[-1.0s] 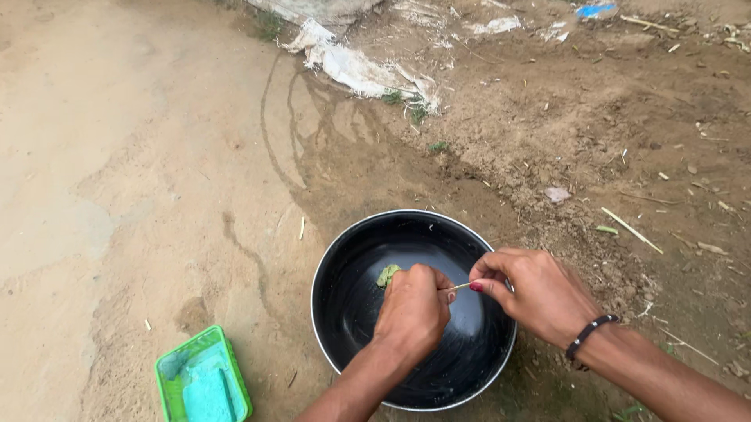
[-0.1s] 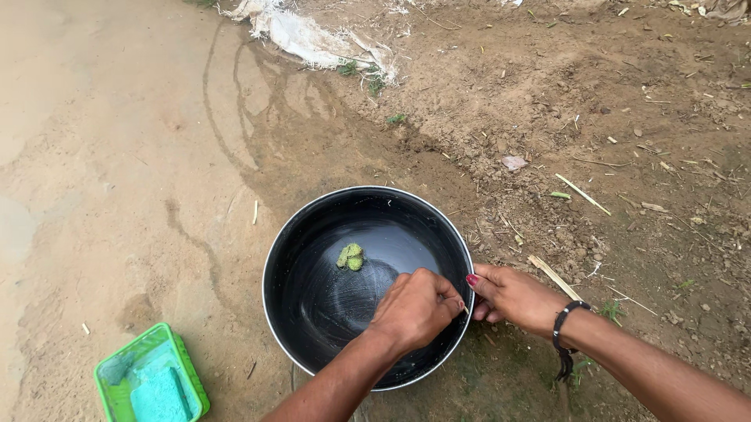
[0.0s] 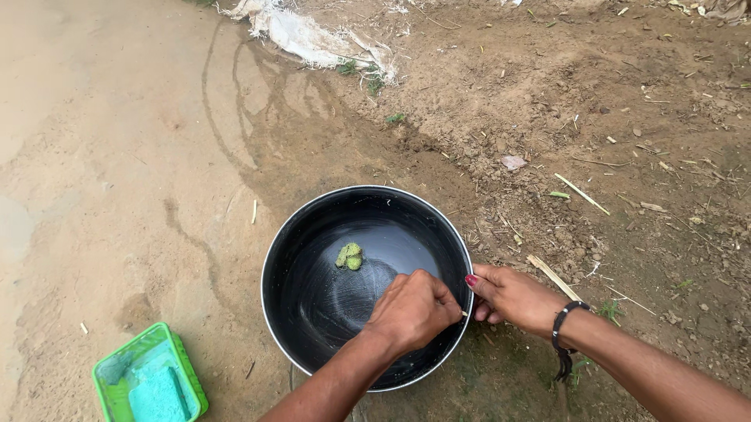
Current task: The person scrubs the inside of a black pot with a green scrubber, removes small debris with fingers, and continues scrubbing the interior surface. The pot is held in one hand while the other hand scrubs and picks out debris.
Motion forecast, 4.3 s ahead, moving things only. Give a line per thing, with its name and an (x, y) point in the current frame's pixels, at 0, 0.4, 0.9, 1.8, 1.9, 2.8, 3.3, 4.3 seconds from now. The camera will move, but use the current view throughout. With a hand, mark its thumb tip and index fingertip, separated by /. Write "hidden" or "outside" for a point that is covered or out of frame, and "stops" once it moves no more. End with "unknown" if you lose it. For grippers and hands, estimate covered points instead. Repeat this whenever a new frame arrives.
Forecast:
black pot with silver rim: (366, 288) (368, 284) (374, 289) (370, 292) (370, 290) (376, 300) (390, 281) (376, 300)
thin wooden stick: (464, 313) (467, 305) (477, 283) (468, 248) (457, 240) (459, 304) (459, 344) hidden
left hand: (455, 312)/(450, 315) (463, 300)/(461, 311) (468, 282)/(467, 287) (463, 244)/(460, 247) (456, 240)/(456, 241) (474, 328)/(464, 327) (451, 328)/(445, 337) (459, 368)/(453, 361)
right hand: (471, 280)/(457, 286) (477, 280)/(464, 275) (488, 289)/(465, 276) (483, 286)/(479, 251) (482, 282)/(477, 248) (484, 289)/(496, 316) (476, 287)/(492, 322) (468, 275)/(489, 305)

